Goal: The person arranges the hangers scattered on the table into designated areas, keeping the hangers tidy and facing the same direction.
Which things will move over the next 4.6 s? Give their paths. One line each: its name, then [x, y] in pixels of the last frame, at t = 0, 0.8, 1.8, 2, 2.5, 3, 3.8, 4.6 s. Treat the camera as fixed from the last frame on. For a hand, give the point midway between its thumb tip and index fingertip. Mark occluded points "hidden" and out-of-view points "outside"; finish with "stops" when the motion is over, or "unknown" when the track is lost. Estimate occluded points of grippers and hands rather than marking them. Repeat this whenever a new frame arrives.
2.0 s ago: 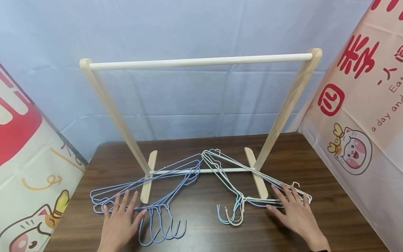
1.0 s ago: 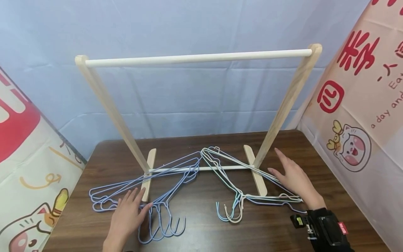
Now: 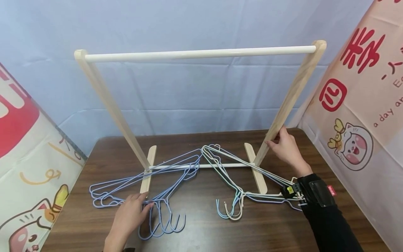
blue wire hanger: [157, 187] [157, 187] [158, 186] [158, 186] [158, 185] [158, 185] [158, 185] [157, 178]
left hand: [156, 198] [161, 201] [163, 197] [163, 197] [165, 200] [167, 200] [167, 199] [162, 192]

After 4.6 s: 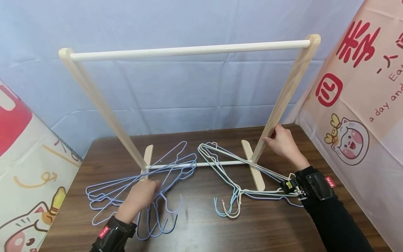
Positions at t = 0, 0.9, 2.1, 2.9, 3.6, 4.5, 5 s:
blue wire hanger: [154, 178] [153, 174] [149, 181] [149, 178] [154, 171] [163, 155] [169, 148]
left hand: [159, 192] [155, 182] [151, 178] [151, 173] [155, 164] [164, 145] [170, 139]

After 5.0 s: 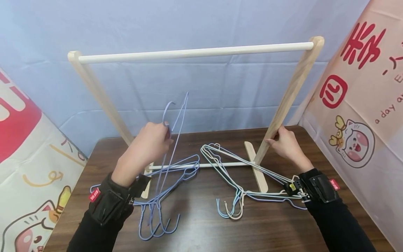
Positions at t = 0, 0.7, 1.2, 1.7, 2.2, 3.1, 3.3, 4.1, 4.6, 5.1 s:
blue wire hanger: [173, 148] [179, 142] [187, 135] [192, 127] [196, 121] [200, 126] stops
left hand: [174, 139] [178, 130] [186, 118] [194, 105] [202, 100] [206, 106] [205, 106] [196, 111] [187, 124] [181, 139]

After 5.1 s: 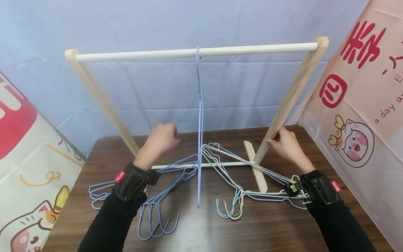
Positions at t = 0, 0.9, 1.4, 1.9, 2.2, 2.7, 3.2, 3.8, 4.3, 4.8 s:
left hand: [180, 141] [167, 165] [165, 177] [159, 188] [157, 196] [156, 203] [156, 203] [156, 202] [157, 201] [158, 199]

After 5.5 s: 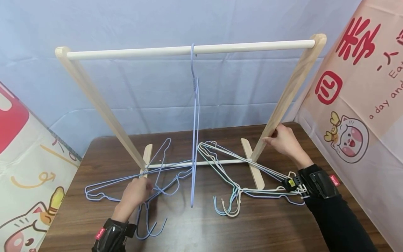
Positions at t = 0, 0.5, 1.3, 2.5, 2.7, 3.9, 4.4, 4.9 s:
blue wire hanger: [153, 185] [149, 180] [146, 184] [148, 180] [148, 178] [152, 164] [153, 158] [157, 153]
left hand: [157, 191] [155, 185] [153, 181] [151, 173] [151, 172] [156, 160] [157, 154] [162, 148]

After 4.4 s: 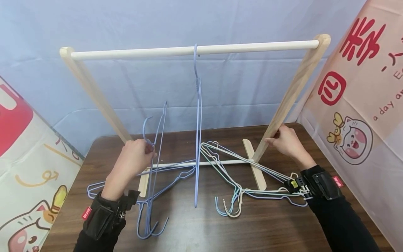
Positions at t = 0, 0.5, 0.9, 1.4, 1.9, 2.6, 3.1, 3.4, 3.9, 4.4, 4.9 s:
blue wire hanger: [156, 158] [159, 153] [162, 149] [165, 143] [167, 137] [174, 131] [178, 124] [180, 122] [181, 119] [183, 118] [187, 121]
left hand: [160, 153] [164, 148] [166, 144] [170, 138] [171, 132] [178, 124] [180, 115] [183, 111] [185, 106] [189, 104] [193, 107]

